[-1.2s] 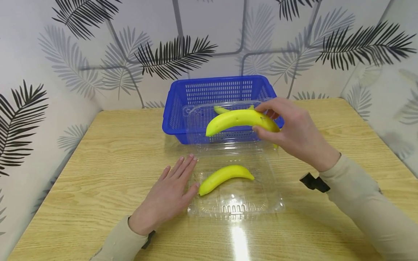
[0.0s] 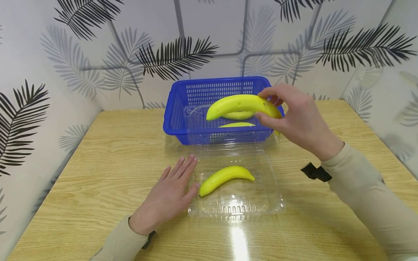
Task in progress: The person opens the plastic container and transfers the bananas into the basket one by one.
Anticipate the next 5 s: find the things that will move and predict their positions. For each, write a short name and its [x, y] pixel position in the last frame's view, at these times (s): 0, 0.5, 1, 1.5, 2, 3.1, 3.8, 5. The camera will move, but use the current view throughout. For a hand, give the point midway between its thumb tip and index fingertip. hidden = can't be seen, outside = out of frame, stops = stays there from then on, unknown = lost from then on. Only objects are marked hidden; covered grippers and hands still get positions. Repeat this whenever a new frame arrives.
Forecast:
yellow banana: [245, 103] [247, 96] [248, 90] [248, 86] [249, 81] [249, 82] [248, 94] [241, 108]
right hand: [256, 110] [258, 103] [259, 98] [257, 92] [256, 88] [256, 89] [254, 98] [246, 110]

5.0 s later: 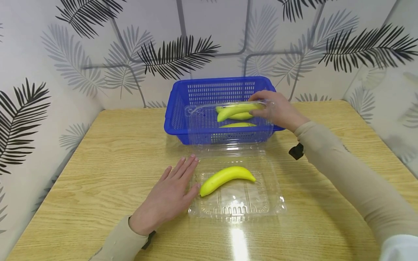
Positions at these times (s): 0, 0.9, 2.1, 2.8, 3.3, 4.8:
yellow banana: [242, 108] [239, 112] [239, 117] stops
right hand: [247, 110] [246, 113] [246, 120] [246, 120] [245, 120] [245, 115]

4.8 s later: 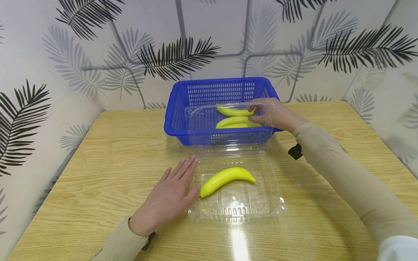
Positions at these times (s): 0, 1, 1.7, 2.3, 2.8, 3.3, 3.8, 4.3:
right hand: [245, 116] [250, 110] [251, 103] [255, 94] [254, 89] [248, 92] [244, 100] [239, 113]

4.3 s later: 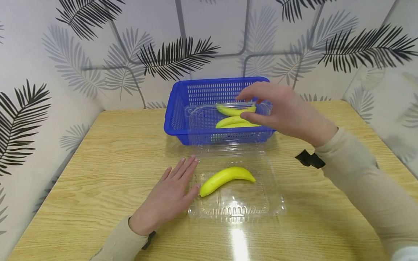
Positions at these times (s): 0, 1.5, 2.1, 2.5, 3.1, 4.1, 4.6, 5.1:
right hand: [239, 112] [227, 153] [227, 165] [229, 171] [230, 173] stops

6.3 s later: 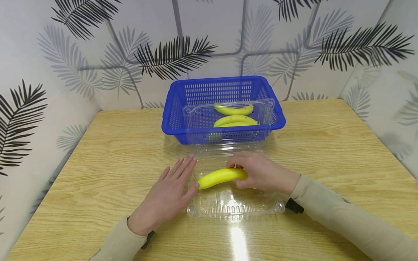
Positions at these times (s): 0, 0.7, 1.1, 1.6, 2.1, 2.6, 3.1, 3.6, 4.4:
yellow banana: [225, 175] [225, 173] [225, 170] [225, 165] [225, 164] [225, 164] [225, 162] [226, 158] [229, 150]
right hand: [230, 173] [229, 171] [231, 168] [232, 163] [233, 163] [233, 162] [234, 161] [234, 157] [237, 150]

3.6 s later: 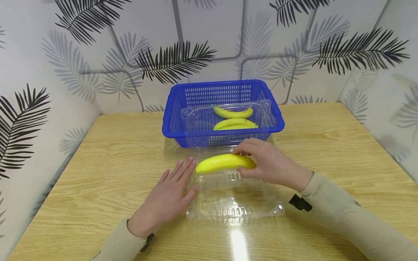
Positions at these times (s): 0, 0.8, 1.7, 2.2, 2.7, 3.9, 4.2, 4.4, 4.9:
yellow banana: [227, 161] [229, 153] [230, 143] [232, 136] [233, 128] [236, 108] [237, 103] [238, 98] [238, 91]
right hand: [234, 160] [237, 153] [240, 145] [242, 139] [244, 131] [247, 113] [248, 108] [249, 103] [247, 96]

